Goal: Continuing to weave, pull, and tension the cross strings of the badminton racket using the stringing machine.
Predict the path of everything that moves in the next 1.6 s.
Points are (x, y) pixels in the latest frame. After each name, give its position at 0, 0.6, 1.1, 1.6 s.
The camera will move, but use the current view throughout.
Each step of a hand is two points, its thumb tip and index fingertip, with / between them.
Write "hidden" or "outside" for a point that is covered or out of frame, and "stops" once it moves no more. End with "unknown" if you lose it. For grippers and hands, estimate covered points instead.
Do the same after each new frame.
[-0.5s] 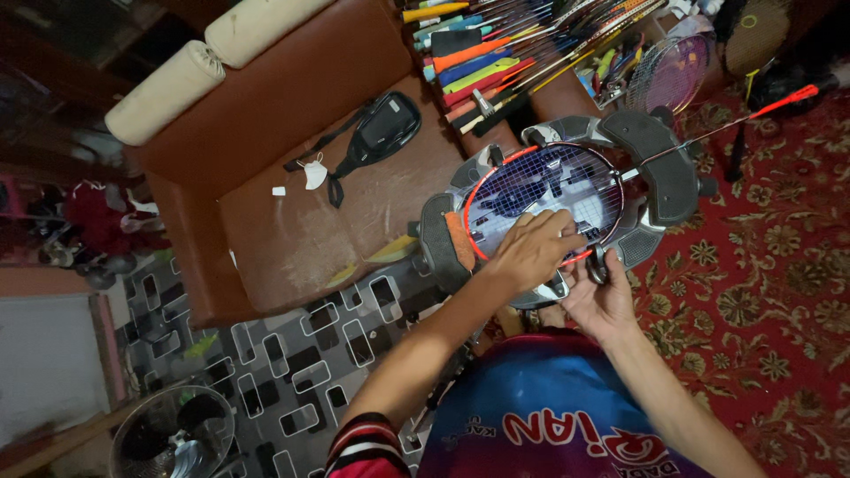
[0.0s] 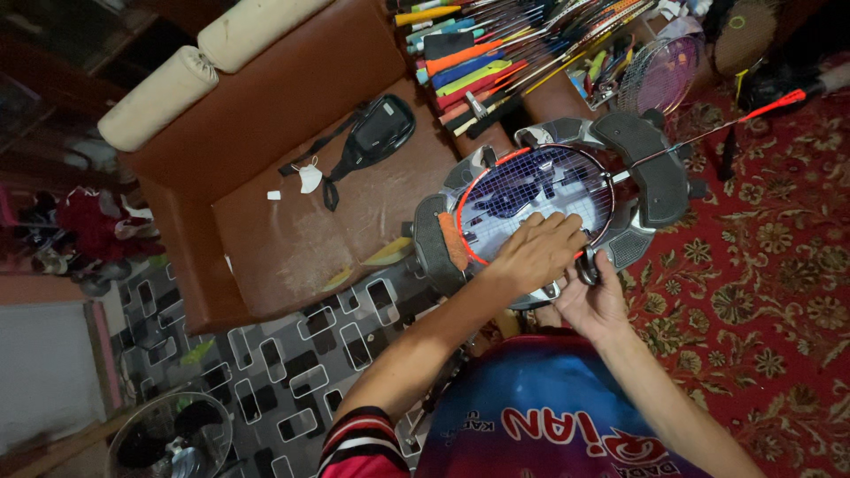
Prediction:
thin badminton cross string: (579, 242) (552, 208) (591, 245) (590, 242)
left hand: (576, 260)/(574, 253) (542, 213)/(552, 207) (545, 247)/(555, 233) (555, 252)/(556, 251)
right hand: (601, 255)/(577, 257) (611, 285)/(587, 304) (685, 236)/(622, 243) (692, 216)/(621, 250)

